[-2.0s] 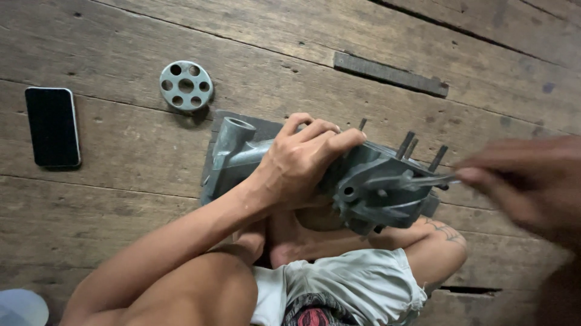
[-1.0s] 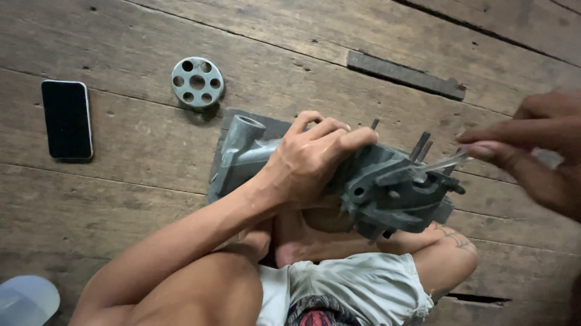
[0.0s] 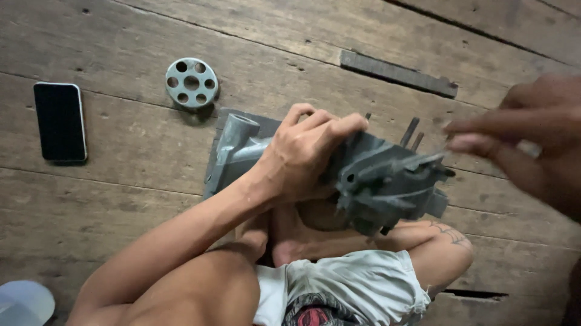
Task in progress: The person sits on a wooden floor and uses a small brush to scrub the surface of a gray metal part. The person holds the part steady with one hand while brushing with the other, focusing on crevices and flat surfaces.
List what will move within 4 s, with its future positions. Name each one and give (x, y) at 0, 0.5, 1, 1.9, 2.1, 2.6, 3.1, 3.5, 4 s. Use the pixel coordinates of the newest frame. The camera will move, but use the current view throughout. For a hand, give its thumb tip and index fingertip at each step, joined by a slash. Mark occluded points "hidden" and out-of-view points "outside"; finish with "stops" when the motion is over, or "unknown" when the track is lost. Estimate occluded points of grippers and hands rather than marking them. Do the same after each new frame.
small toothbrush: (442, 155) (449, 144) (461, 152) (459, 162) (450, 177) (424, 212) (476, 218) (449, 223) (393, 224)
left hand: (344, 165)/(360, 126) (348, 164)/(362, 126) (336, 168)/(359, 120) (339, 164)/(356, 120) (342, 159)/(354, 115) (337, 169)/(360, 131) (333, 172)/(358, 130) (341, 171)/(354, 129) (335, 166)/(352, 124)
right hand: (437, 154)/(435, 134) (465, 145)/(450, 126) (506, 149)/(481, 131) (484, 166)/(484, 164) (472, 190)/(481, 207) (443, 227)/(438, 221) (488, 216)/(476, 211) (460, 227)/(451, 222) (403, 245)/(406, 239)

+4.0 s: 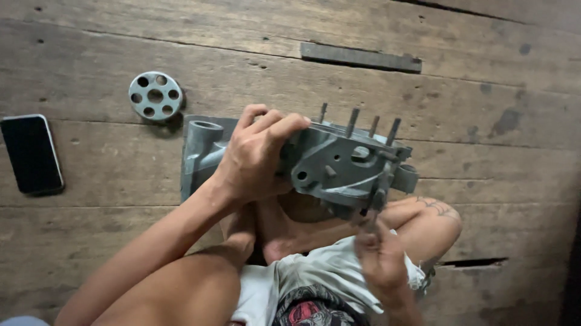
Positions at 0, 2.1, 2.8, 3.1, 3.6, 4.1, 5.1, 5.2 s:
gray metal engine casing: (298, 165) (324, 163) stops
small toothbrush: (373, 212) (382, 199) (383, 195) (384, 192) (386, 199) (392, 197) (383, 198) (385, 197)
left hand: (299, 164)/(301, 122) (381, 208)/(358, 131) stops
right hand: (385, 231)/(388, 224) (385, 201)/(371, 219) (386, 194)/(372, 215) (392, 192)/(377, 213) (391, 199)/(376, 221) (396, 191)/(391, 216) (390, 199)/(370, 221) (390, 199)/(371, 223)

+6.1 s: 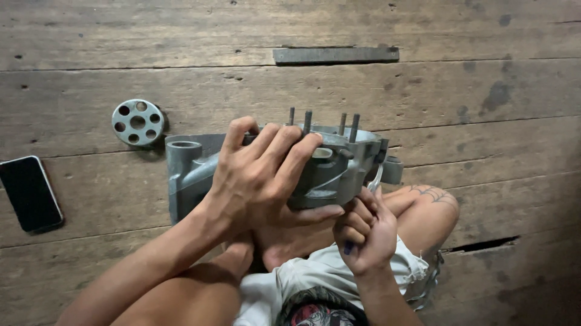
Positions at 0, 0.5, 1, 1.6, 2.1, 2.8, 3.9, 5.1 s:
small toothbrush: (374, 186) (374, 189) (378, 206) (379, 202) (368, 202) (375, 179) (374, 188) (401, 225)
right hand: (377, 182)/(377, 212) (370, 192)/(354, 194) (375, 214)/(374, 209) (384, 203)/(374, 226) (372, 210)/(364, 233) (382, 179)/(370, 205) (379, 190)/(367, 218) (421, 199)/(413, 196)

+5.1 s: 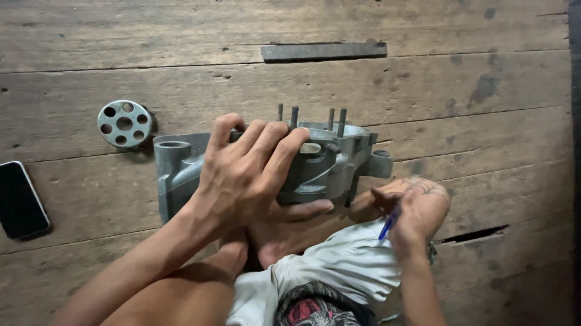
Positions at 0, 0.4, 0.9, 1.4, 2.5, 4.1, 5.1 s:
small toothbrush: (394, 216) (395, 204) (352, 190) (353, 200) (343, 230) (350, 207) (354, 200)
right hand: (412, 189)/(405, 187) (396, 208)/(370, 219) (358, 194)/(345, 211) (357, 200)/(349, 223) (346, 240)/(333, 262) (353, 213)/(346, 237) (363, 211)/(357, 219)

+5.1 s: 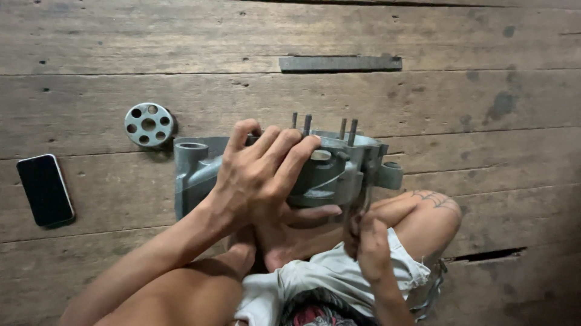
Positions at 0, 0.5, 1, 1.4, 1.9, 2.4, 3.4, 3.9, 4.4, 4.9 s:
gray metal engine casing: (289, 175) (290, 171) (295, 176) (290, 183) (284, 184) (277, 187) (265, 190) (259, 186) stops
small toothbrush: (366, 204) (382, 205) (370, 210) (367, 214) (356, 227) (394, 229) (384, 207) (387, 211) (380, 208) (396, 205)
left hand: (343, 209)/(311, 140) (342, 208)/(314, 134) (333, 218)/(318, 139) (331, 215)/(319, 141) (326, 210)/(318, 141) (311, 188)/(309, 143) (292, 170)/(306, 147) (288, 165)/(302, 146) stops
right hand: (374, 215)/(368, 224) (367, 212)/(360, 232) (371, 220)/(359, 243) (368, 227)/(354, 247) (362, 234)/(366, 260) (401, 235)/(392, 255) (398, 210)/(403, 232) (398, 212)/(413, 232) (395, 209)/(393, 223) (419, 207)/(417, 216)

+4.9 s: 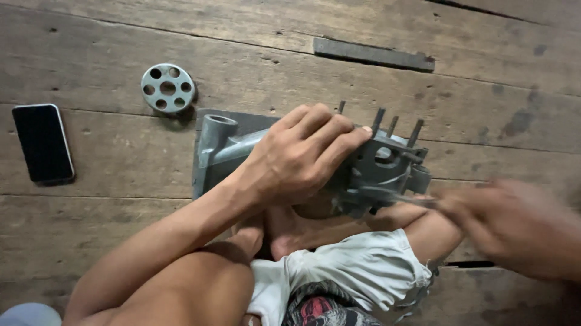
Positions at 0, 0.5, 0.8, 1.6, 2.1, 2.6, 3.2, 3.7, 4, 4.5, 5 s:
gray metal engine casing: (313, 164) (312, 164) (311, 162) (310, 163) (300, 167) (299, 167) (308, 159) (321, 159) (322, 155) (321, 162) (318, 161)
small toothbrush: (419, 202) (439, 191) (406, 183) (442, 180) (414, 197) (452, 195) (380, 199) (389, 198) (378, 211) (388, 197) (393, 194)
left hand: (347, 145)/(364, 130) (348, 148)/(363, 131) (347, 146)/(360, 131) (346, 146)/(359, 131) (343, 148)/(357, 133) (341, 147)/(356, 130) (343, 151)/(356, 123) (344, 162)/(360, 119) (344, 146)/(359, 115) (343, 160)/(360, 119) (330, 167)/(358, 120)
right hand: (445, 208)/(438, 216) (460, 189)/(500, 206) (424, 184)/(468, 198) (462, 181)/(463, 188) (439, 202)/(439, 225) (455, 203)/(466, 229) (382, 222)/(374, 222) (394, 223)/(380, 242) (374, 231)/(371, 230) (386, 207)/(368, 216) (398, 200)/(376, 218)

